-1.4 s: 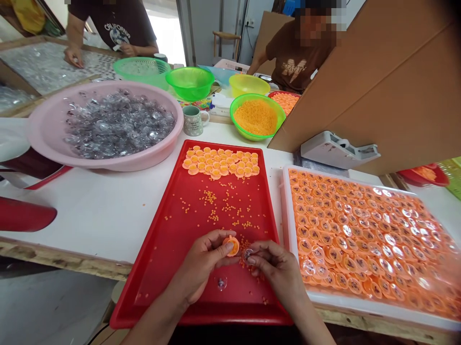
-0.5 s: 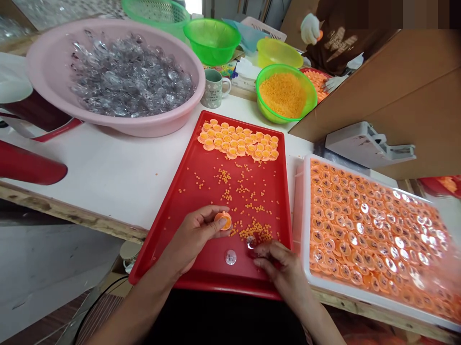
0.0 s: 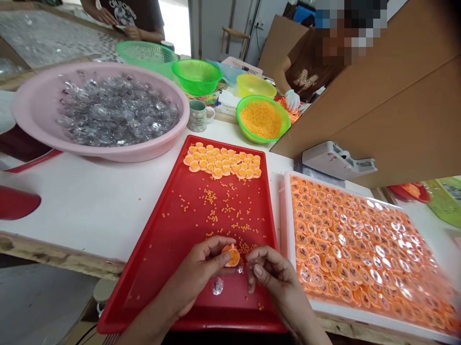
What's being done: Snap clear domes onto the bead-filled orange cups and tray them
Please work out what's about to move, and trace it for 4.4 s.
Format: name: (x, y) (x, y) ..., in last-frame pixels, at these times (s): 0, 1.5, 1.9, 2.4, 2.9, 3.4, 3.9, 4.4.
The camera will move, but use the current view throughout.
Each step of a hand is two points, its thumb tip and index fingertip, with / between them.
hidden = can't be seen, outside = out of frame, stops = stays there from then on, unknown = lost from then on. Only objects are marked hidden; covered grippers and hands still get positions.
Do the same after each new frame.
bead-filled orange cup: (231, 256) (246, 255) (249, 256) (255, 258) (253, 258) (250, 244) (346, 275) (331, 282)
clear plastic dome: (243, 265) (247, 252) (249, 252) (255, 253) (253, 253) (251, 240) (347, 271) (332, 279)
left hand: (235, 251)/(237, 243) (251, 249)/(254, 239) (255, 268)/(259, 249) (257, 262)/(263, 249) (255, 267)/(260, 251) (245, 248)/(241, 238) (264, 253)/(262, 236) (246, 172)/(243, 168)
right hand: (253, 266)/(248, 259) (248, 257)/(251, 254) (252, 258)/(256, 261) (256, 263)/(259, 249) (257, 264)/(261, 261) (257, 256)/(256, 247) (355, 285)/(354, 280) (338, 288)/(337, 281)

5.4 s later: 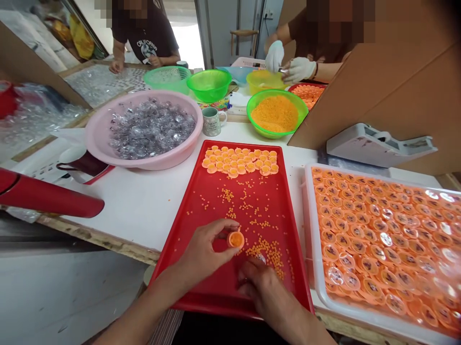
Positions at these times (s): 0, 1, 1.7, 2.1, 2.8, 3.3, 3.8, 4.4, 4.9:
bead-filled orange cup: (236, 240) (257, 252) (258, 250) (258, 251) (257, 250) (261, 259) (263, 251) (265, 255) (265, 257)
left hand: (236, 244)/(239, 229) (265, 261)/(260, 248) (265, 258)/(259, 245) (264, 259)/(260, 245) (263, 259)/(260, 245) (267, 268)/(268, 259) (269, 259)/(269, 251) (271, 262)/(274, 251) (269, 262)/(273, 252)
right hand: (251, 288)/(244, 290) (270, 256)/(271, 255) (273, 256)/(272, 254) (271, 255)/(269, 248) (274, 252)/(272, 244) (268, 255)/(265, 261) (271, 253)/(269, 251) (272, 260)/(272, 261) (274, 265)/(272, 263)

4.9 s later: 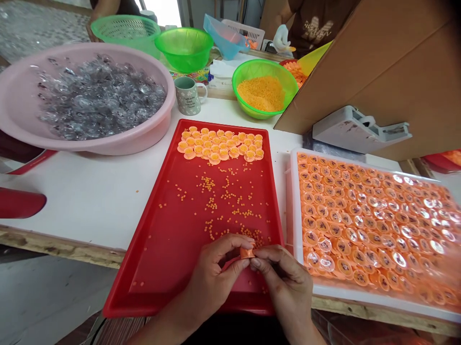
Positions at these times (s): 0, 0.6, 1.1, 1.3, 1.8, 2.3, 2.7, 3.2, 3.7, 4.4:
bead-filled orange cup: (246, 253) (248, 251) (254, 247) (339, 259) (363, 271) (362, 265) (363, 262) hidden hidden hidden
clear plastic dome: (246, 249) (248, 247) (254, 243) (340, 255) (364, 268) (363, 262) (363, 260) hidden hidden hidden
left hand: (251, 259)/(255, 249) (247, 255)/(257, 243) (246, 251)/(252, 237) (270, 264)/(270, 231) (288, 273)/(301, 278) (336, 257)/(330, 269) (340, 262)/(332, 265) (337, 255)/(330, 255) (255, 151)/(252, 147) (261, 163)/(258, 166)
right hand: (255, 260)/(254, 259) (260, 259)/(257, 245) (259, 258)/(257, 253) (354, 270)/(348, 259) (370, 268)/(357, 265) (362, 264)/(361, 261) (360, 262)/(358, 259) (343, 266)/(337, 271) (310, 277)/(304, 283) (256, 261)/(243, 258)

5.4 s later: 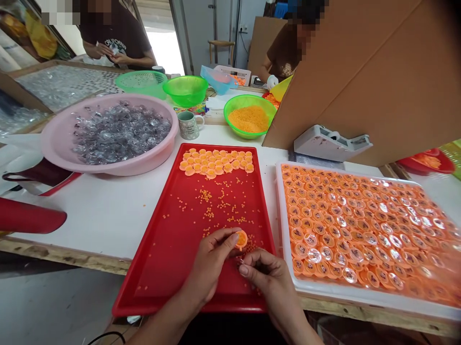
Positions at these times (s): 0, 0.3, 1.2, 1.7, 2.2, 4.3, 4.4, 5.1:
bead-filled orange cup: (241, 240) (244, 249) (250, 251) (251, 249) (251, 249) hidden hidden hidden
clear plastic dome: (241, 261) (248, 250) (250, 248) (251, 247) (251, 246) hidden hidden hidden
loose orange beads: (220, 211) (220, 211) (220, 211) (220, 211) (220, 211) (220, 211) (220, 211) (224, 224)
left hand: (242, 234)/(244, 233) (246, 241)/(246, 248) (252, 247)/(250, 248) (257, 257)/(249, 249) (253, 257)/(254, 244) (212, 176)/(213, 174) (214, 172)/(211, 168) (203, 201)/(193, 185)
right hand: (241, 265)/(246, 268) (251, 251)/(252, 255) (259, 254)/(255, 255) (261, 254)/(262, 257) (262, 261)/(256, 258) unknown

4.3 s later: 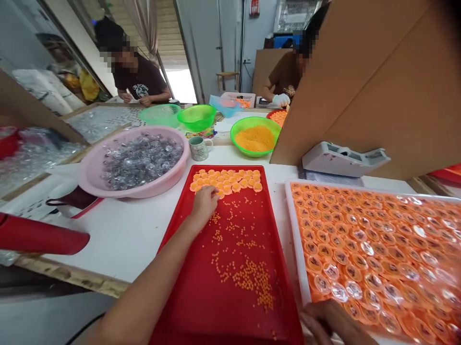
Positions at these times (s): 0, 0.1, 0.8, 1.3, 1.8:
loose orange beads: (243, 264) (243, 264) (238, 253) (253, 260) (250, 242)
left hand: (221, 198)/(222, 196) (223, 193)/(221, 189) (212, 223)/(204, 207) (256, 297)/(265, 256) (256, 274)/(275, 269)

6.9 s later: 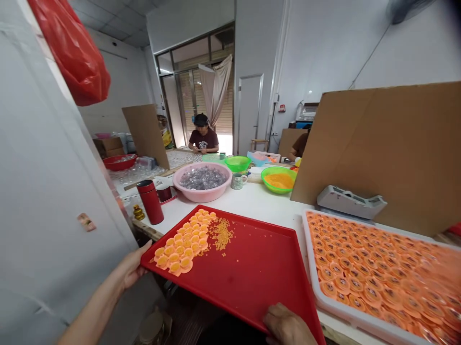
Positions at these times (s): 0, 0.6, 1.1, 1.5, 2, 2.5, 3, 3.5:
red plastic tray: (238, 265) (228, 235) (236, 229) (236, 222) (252, 218) (252, 211) stops
bunch of bead-filled orange cups: (185, 242) (185, 242) (185, 242) (185, 242) (185, 242) (185, 242) (242, 221) (245, 210)
loose orange beads: (221, 235) (221, 235) (221, 235) (221, 235) (221, 235) (221, 235) (221, 235) (239, 202)
left hand: (157, 241)/(162, 246) (177, 271)/(178, 269) (198, 250)/(189, 259) (206, 242)/(201, 244) (247, 255)/(244, 254) (247, 245)/(249, 244) (257, 244)/(264, 227) (258, 234)/(264, 220)

